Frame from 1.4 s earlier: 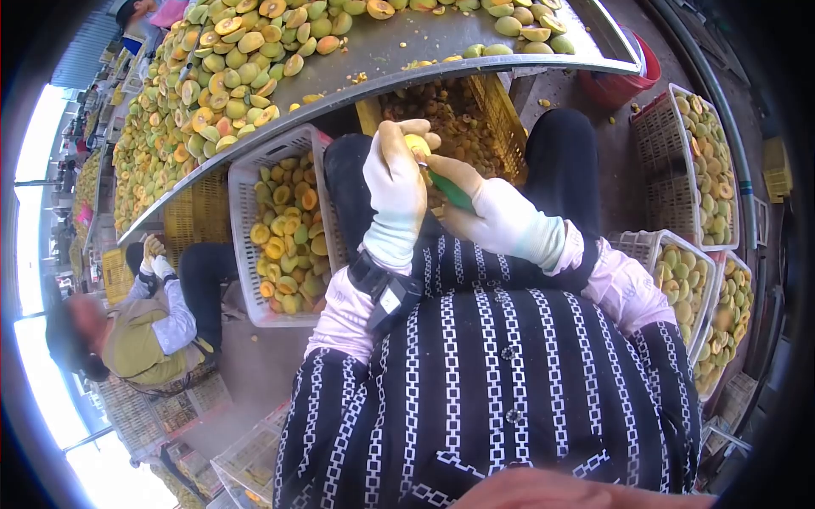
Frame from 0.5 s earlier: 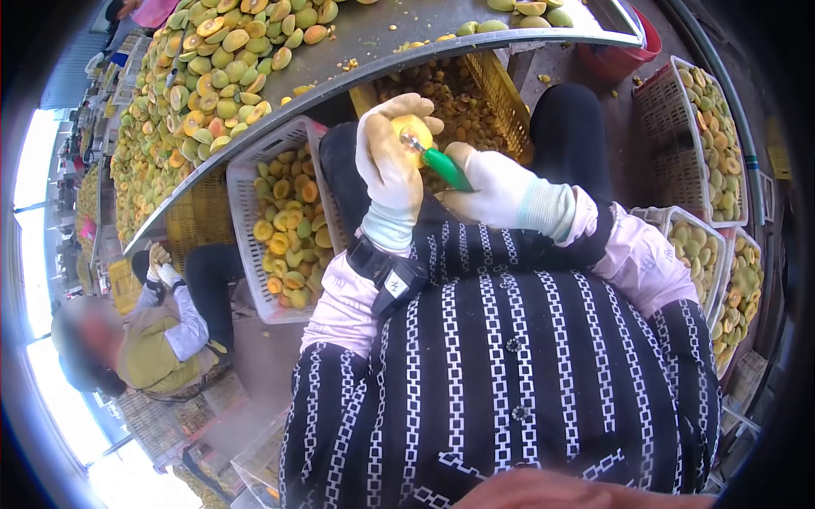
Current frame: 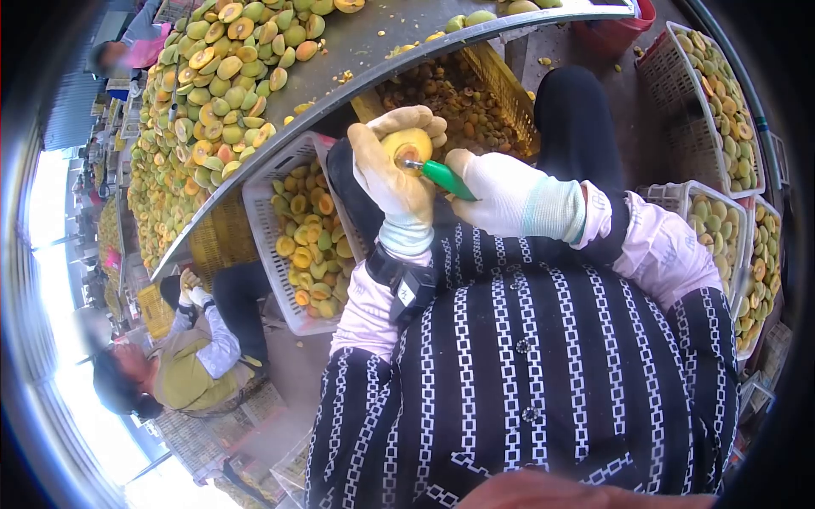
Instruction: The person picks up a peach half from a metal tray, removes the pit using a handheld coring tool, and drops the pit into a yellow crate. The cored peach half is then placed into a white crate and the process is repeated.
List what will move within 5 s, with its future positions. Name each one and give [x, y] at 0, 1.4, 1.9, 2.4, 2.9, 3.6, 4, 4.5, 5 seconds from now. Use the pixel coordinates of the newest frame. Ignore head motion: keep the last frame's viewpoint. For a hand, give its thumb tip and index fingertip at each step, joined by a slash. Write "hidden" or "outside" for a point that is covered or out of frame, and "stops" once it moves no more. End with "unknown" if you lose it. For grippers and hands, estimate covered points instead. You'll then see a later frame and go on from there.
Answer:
green-handled coring tool: [442, 176] [444, 177] [487, 125] [496, 106] [486, 109] [473, 102] [477, 91] [444, 133] [457, 164]
yellow peach half: [407, 150] [421, 144] [419, 138] [394, 155] hidden hidden hidden hidden hidden
orange peach half: [349, 4] [349, 4] [349, 4] [349, 4] [349, 4] [345, 6] [351, 69] [406, 124] [417, 158]
peach pit: [407, 157] [415, 149] [467, 102] hidden hidden hidden hidden hidden hidden
left hand: [348, 128]/[410, 115] [380, 123]/[420, 111] [378, 126]/[412, 112] [350, 148]/[383, 130] [289, 131]/[277, 126] [338, 0]/[345, 4] [316, 69]/[342, 48] [354, 116]/[391, 82] [361, 137]/[412, 116]
right hand: [453, 200]/[460, 180] [451, 209]/[454, 193] [483, 152]/[491, 158] [495, 123]/[501, 104] [493, 124]/[497, 114] [480, 108]/[486, 105] [479, 105]/[474, 85] [463, 157]/[436, 107] [480, 182]/[480, 163]

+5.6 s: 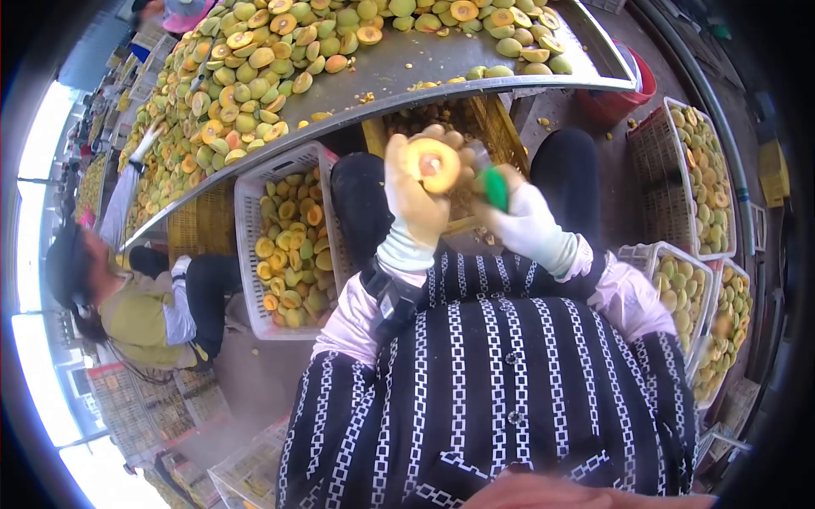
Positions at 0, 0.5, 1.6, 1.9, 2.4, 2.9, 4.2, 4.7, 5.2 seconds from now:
green-handled coring tool: [493, 186] [508, 135] [450, 162] [432, 121] [433, 148] [466, 167] [441, 146] [436, 161] [427, 184]
orange peach half: [432, 165] [469, 156] [421, 169] [409, 161] [390, 151] [418, 158] [366, 166] [366, 170] [381, 179]
left hand: [398, 141]/[434, 134] [432, 157]/[467, 140] [405, 162]/[420, 137] [394, 131]/[400, 125] [378, 150]/[386, 131] [371, 143]/[406, 112] [327, 157]/[365, 132] [325, 162]/[356, 134] [366, 158]/[377, 147]
right hand: [481, 203]/[482, 180] [484, 156]/[482, 127] [437, 179]/[428, 142] [424, 146]/[416, 127] [418, 166]/[411, 143] [471, 182]/[463, 143] [439, 166]/[426, 131] [436, 177]/[421, 134] [443, 197]/[414, 159]

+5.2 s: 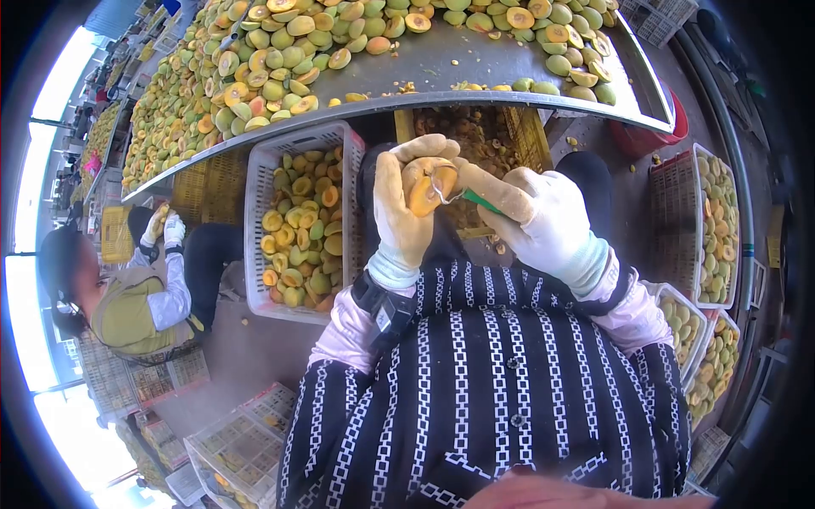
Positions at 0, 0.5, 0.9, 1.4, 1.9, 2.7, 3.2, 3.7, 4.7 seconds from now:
green-handled coring tool: [476, 199] [492, 180] [478, 192] [511, 170] [479, 192] [471, 208] [514, 195] [499, 202] [489, 207]
orange peach half: [429, 185] [440, 197] [443, 192] [425, 182] [445, 180] [443, 191] [446, 194] [456, 211] [450, 192]
left hand: [418, 159]/[429, 148] [398, 151]/[451, 165] [417, 152]/[450, 164] [382, 145]/[435, 151] [439, 161]/[444, 146] [449, 167]/[450, 163] [459, 176]/[450, 156] [433, 162]/[451, 160] [416, 157]/[456, 155]
right hand: [488, 214]/[470, 172] [524, 186]/[491, 152] [500, 203]/[473, 164] [525, 186]/[511, 142] [487, 216]/[487, 166] [473, 231]/[480, 207] [518, 205]/[511, 169] [517, 208]/[493, 171] [485, 226]/[492, 191]

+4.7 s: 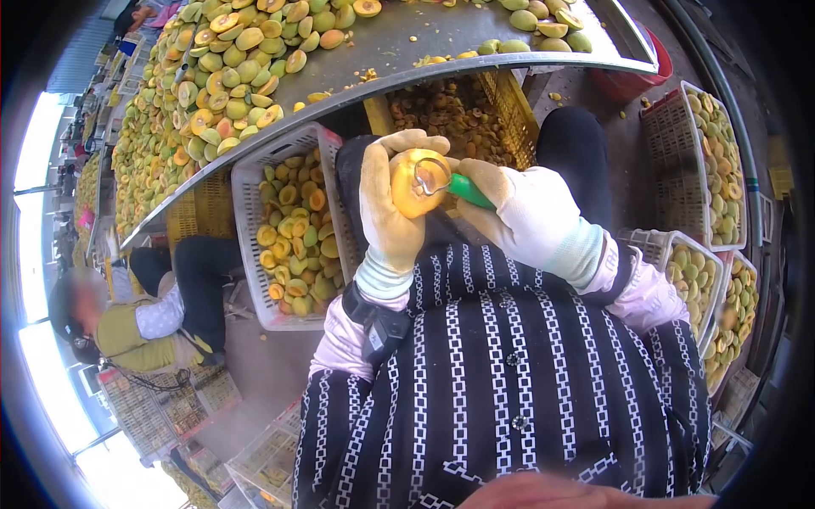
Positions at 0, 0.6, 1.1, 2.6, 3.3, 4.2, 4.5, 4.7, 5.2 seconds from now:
green-handled coring tool: [465, 190] [458, 205] [458, 215] [462, 221] [455, 209] [498, 142] [508, 120] [491, 129] [484, 126]
orange peach half: [419, 182] [425, 199] [426, 202] [440, 203] [436, 180] [411, 180] [294, 223] hidden hidden
left hand: [372, 153]/[418, 139] [401, 176]/[424, 160] [404, 160]/[433, 169] [418, 172]/[447, 166] [400, 156]/[431, 143] [365, 160]/[406, 146] [280, 206]/[273, 195] [304, 102]/[297, 94] [383, 5]/outside
right hand: [464, 212]/[464, 172] [463, 228]/[467, 201] [465, 238]/[466, 212] [469, 258]/[475, 251] [455, 248]/[469, 259] [491, 160]/[495, 144] [507, 135]/[508, 122] [493, 141]/[495, 135] [487, 133]/[493, 130]

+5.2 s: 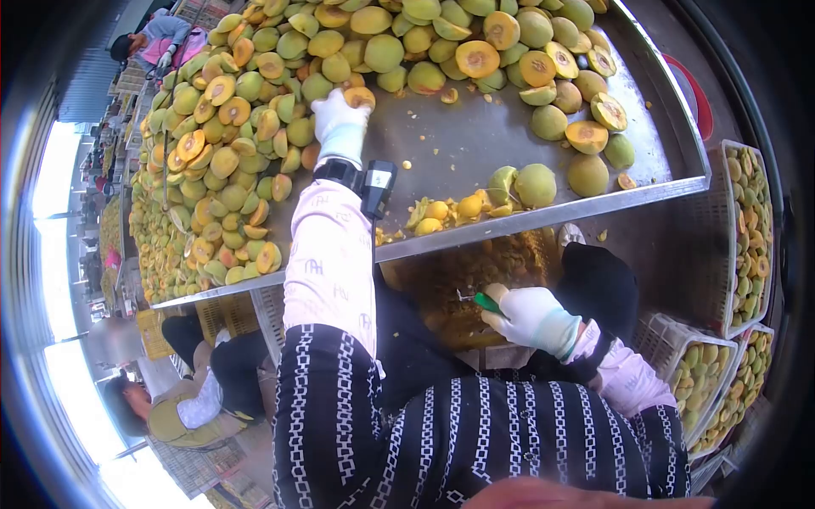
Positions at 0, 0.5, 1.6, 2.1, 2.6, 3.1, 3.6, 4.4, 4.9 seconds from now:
green-handled coring tool: [486, 302] [491, 307] [478, 438] [465, 445] [452, 424] [460, 424] [464, 449] [508, 379] [511, 350]
yellow peach half: [359, 98] [367, 212] [443, 490] [430, 491] [420, 460] [432, 444] [438, 451] [439, 383] [388, 408]
peach pit: hidden hidden [451, 440] [439, 442] [427, 418] [437, 407] [440, 413] [494, 365] hidden
left hand: [366, 104]/[336, 89] [365, 196]/[368, 188] [408, 439]/[425, 426] [386, 442]/[425, 421] [378, 412]/[423, 394] [395, 392]/[438, 382] [404, 399]/[448, 384] [401, 346]/[433, 327] [349, 373]/[377, 361]
right hand: [487, 316]/[497, 301] [492, 323]/[496, 302] [488, 438]/[469, 447] [466, 449]/[458, 439] [452, 442]/[462, 424] [458, 448]/[471, 421] [460, 465]/[480, 465] [494, 398]/[498, 385] [502, 368]/[515, 341]

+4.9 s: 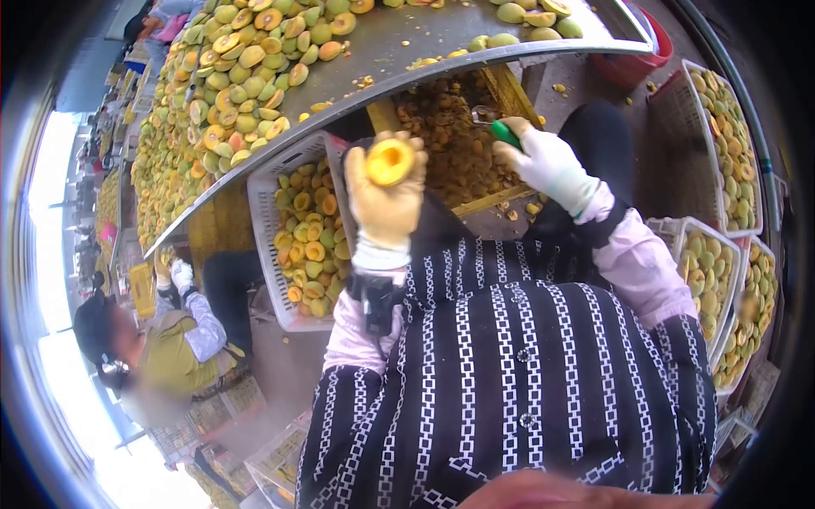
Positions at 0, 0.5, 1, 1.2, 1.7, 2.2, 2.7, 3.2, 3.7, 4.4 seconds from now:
green-handled coring tool: [504, 134] [488, 135] [470, 128] [473, 132] [486, 107] [455, 155] [452, 175] [459, 168] [462, 184] [464, 188]
pale yellow peach half: [343, 23] [343, 23] [349, 18] [363, 23] [390, 99] [416, 139] [416, 156] [424, 152] [441, 155] [446, 167]
left hand: [351, 155]/[379, 142] [330, 64]/[321, 60] [363, 18]/[330, 21] [375, 22]/[357, 23] [352, 98]/[381, 75] [373, 137]/[405, 96] [359, 139]/[413, 112] [383, 132]/[423, 121] [407, 131]/[434, 126] [423, 135]/[450, 137]
right hand: [500, 148]/[507, 133] [490, 141]/[503, 138] [479, 134]/[488, 132] [480, 138]/[487, 134] [481, 125]/[474, 88] [470, 180]/[454, 124] [463, 201]/[468, 176] [462, 192]/[469, 167] [460, 212]/[473, 195] [467, 229]/[478, 228]

